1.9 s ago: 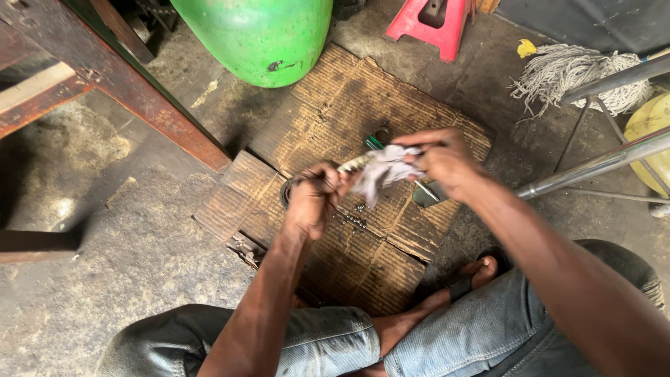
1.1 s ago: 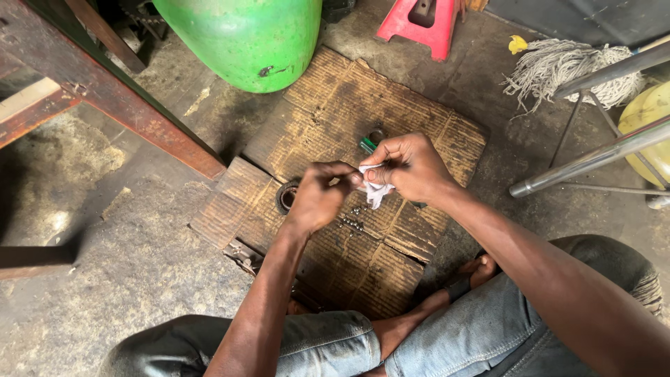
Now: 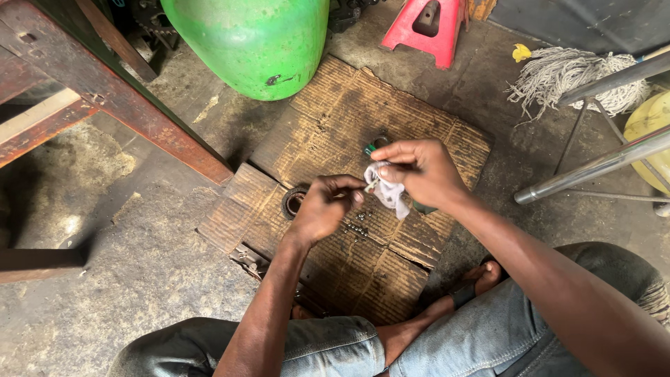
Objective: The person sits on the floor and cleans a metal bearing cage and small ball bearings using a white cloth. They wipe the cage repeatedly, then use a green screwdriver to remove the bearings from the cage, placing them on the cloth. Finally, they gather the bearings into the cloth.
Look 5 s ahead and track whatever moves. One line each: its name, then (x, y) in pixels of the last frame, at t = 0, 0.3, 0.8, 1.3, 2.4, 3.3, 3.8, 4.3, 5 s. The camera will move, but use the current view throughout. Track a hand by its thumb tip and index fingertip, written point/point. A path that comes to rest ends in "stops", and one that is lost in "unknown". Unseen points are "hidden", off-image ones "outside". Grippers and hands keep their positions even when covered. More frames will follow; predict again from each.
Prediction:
white cloth: (388, 190) (399, 160) (377, 198) (391, 177) (396, 163) (377, 185) (390, 182) (376, 193) (399, 160)
left hand: (359, 197)/(366, 197) (343, 194)/(357, 188) (363, 190)/(369, 193) (365, 196)/(372, 195) (362, 194)/(370, 189) (358, 196)/(369, 190) (357, 202)/(367, 198) (364, 201)/(373, 199) (351, 199)/(357, 197)
right hand: (385, 175)/(373, 158) (414, 140)/(410, 128) (365, 185)/(365, 178) (398, 143)/(402, 139) (398, 149)/(388, 140) (377, 175)/(374, 166) (381, 178)/(371, 165) (363, 196)/(356, 177) (409, 136)/(393, 122)

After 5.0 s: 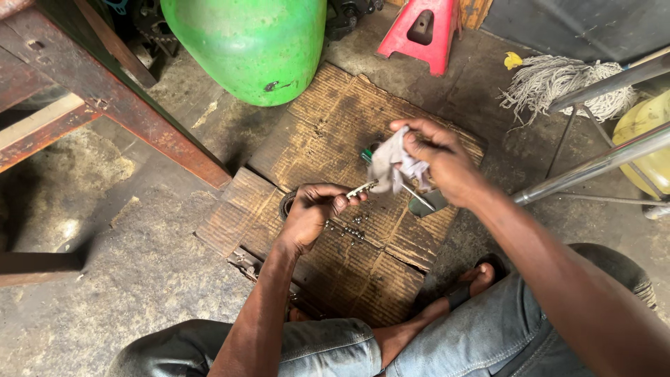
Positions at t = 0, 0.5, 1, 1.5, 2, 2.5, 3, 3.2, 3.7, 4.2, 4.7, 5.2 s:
ring-shaped bearing cage: (360, 191) (362, 189) (364, 187) (366, 189) (368, 191) (359, 183) (363, 186) (364, 188) (368, 191) (360, 190) (357, 183) (354, 174)
white cloth: (395, 162) (375, 190) (384, 186) (375, 190) (381, 188) (396, 172) (380, 189) (385, 192) (384, 191) (372, 194) (378, 184) (394, 167)
left hand: (347, 201)/(353, 199) (362, 205)/(364, 209) (358, 197)/(363, 201) (353, 201)/(358, 197) (360, 201)/(368, 198) (350, 196)/(356, 191) (365, 205)/(369, 201) (368, 208)/(374, 201) (358, 202)/(364, 200) (359, 197)/(364, 195) (360, 191)/(367, 192) (348, 187)/(354, 190)
right hand: (404, 139)/(389, 126) (369, 195)/(360, 166) (383, 180)/(391, 141) (367, 182)/(359, 171) (383, 185)/(380, 163) (396, 162)/(386, 139) (367, 194)/(362, 179) (366, 197)/(366, 182) (393, 173)/(382, 147) (364, 184)/(351, 170) (377, 174)/(375, 166) (398, 144)/(391, 131)

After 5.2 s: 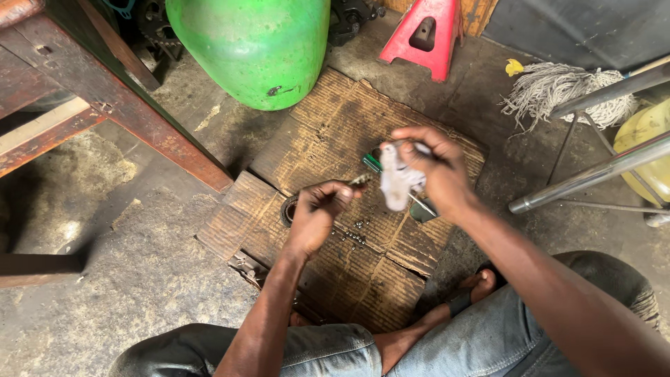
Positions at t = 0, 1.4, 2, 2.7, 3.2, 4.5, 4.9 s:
ring-shaped bearing cage: (358, 181) hidden hidden hidden (371, 206) (345, 182) (335, 185)
white cloth: (399, 175) (380, 189) (383, 195) (387, 200) (390, 214) (424, 173) (406, 193)
left hand: (353, 193)/(358, 197) (367, 205)/(372, 202) (366, 208)/(368, 206) (368, 208)/(374, 208) (362, 211)/(368, 210) (324, 188)/(338, 191) (319, 186)/(325, 190)
right hand: (403, 152)/(396, 139) (369, 191)/(362, 185) (368, 196)/(363, 183) (374, 203)/(367, 178) (381, 204)/(368, 176) (422, 148)/(423, 128) (395, 162)/(392, 158)

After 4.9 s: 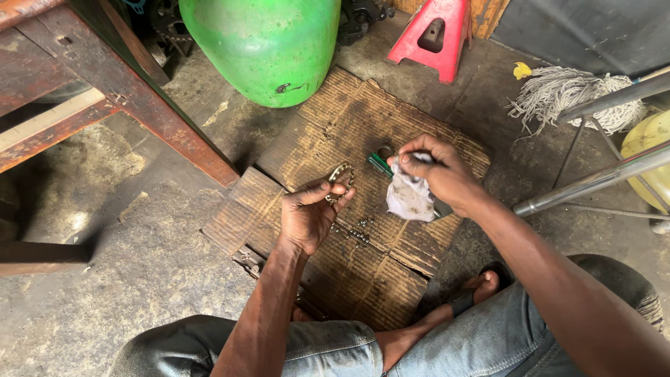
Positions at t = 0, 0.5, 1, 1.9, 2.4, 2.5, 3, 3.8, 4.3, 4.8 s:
ring-shaped bearing cage: (340, 182) (362, 189) (361, 180) (358, 185) (354, 185) (355, 186) (347, 187) (362, 213) (355, 211) (357, 203)
white cloth: (410, 192) (401, 192) (377, 203) (370, 222) (382, 207) (372, 220) (408, 184) (379, 207) (378, 251) (386, 216)
left hand: (325, 183)/(330, 187) (376, 215)/(347, 152) (363, 200)/(358, 158) (355, 200)/(353, 162) (354, 203)/(349, 160) (356, 203)/(350, 162) (329, 190)/(348, 157) (349, 190)/(362, 208) (341, 188)/(355, 198) (343, 185)/(364, 191)
right hand: (400, 161)/(398, 157) (404, 158)/(400, 155) (377, 181)/(372, 170) (367, 207)/(362, 206) (376, 203)/(372, 193) (367, 208)/(368, 200) (393, 183)/(403, 173) (373, 200)/(368, 197) (369, 221)/(369, 214) (377, 207)/(373, 196)

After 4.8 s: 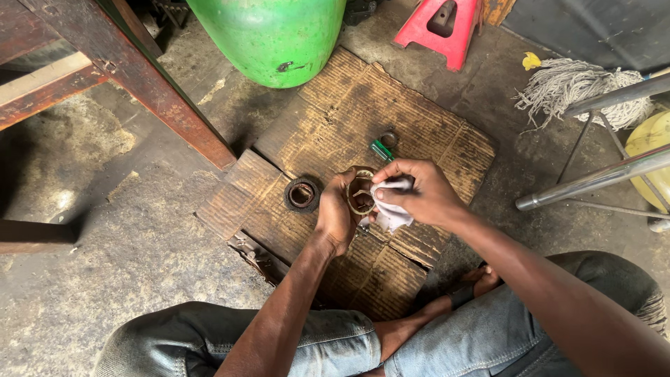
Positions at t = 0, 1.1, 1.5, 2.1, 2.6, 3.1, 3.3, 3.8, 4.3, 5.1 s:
ring-shaped bearing cage: (362, 192) (359, 194) (362, 202) (360, 201) (354, 196) (341, 186) (347, 184) (350, 196) (338, 193) (348, 189)
white cloth: (390, 206) (390, 204) (387, 203) (373, 205) (394, 202) (392, 219) (376, 201) (373, 199) (380, 206) (382, 211)
left hand: (349, 172)/(369, 179) (347, 173)/(368, 186) (352, 177)/(372, 194) (348, 181)/(366, 188) (338, 181)/(361, 186) (328, 169)/(353, 167) (332, 172)/(358, 163) (335, 180)/(361, 171) (325, 177)/(361, 163) (343, 171)/(361, 169)
right hand: (382, 197)/(378, 185) (382, 191)/(381, 181) (376, 194)/(373, 185) (381, 198)/(364, 185) (386, 178)/(385, 166) (376, 202)/(372, 196) (368, 191)/(369, 179) (363, 199)/(363, 188) (370, 187)/(364, 176) (372, 198)/(368, 184)

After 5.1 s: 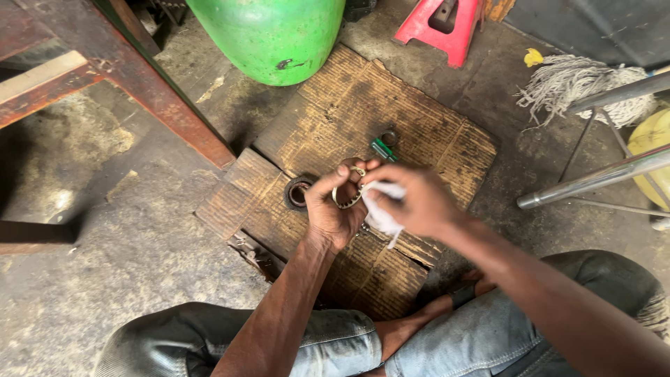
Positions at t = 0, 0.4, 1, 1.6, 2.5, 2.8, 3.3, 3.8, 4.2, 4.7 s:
ring-shaped bearing cage: (349, 187) (351, 197) (347, 197) (349, 190) (344, 182) (350, 186) (345, 186) (340, 189) (344, 196) (334, 191)
white cloth: (383, 209) (368, 211) (366, 216) (376, 203) (368, 219) (372, 210) (393, 198) (381, 205) (370, 232) (421, 281)
left hand: (344, 169)/(362, 167) (352, 181)/(361, 175) (345, 183)/(358, 177) (335, 172)/(362, 168) (337, 163)/(365, 168) (354, 174)/(371, 175) (339, 170)/(356, 168) (334, 173)/(352, 172) (345, 182)/(354, 187) (323, 179)/(349, 179)
right hand: (374, 196)/(369, 182) (360, 210)/(356, 205) (355, 213)/(351, 208) (367, 196)/(364, 184) (356, 204)/(354, 195) (370, 195)/(363, 185) (379, 184)/(375, 173) (370, 197)/(367, 185) (359, 224)/(357, 212) (379, 255)/(382, 248)

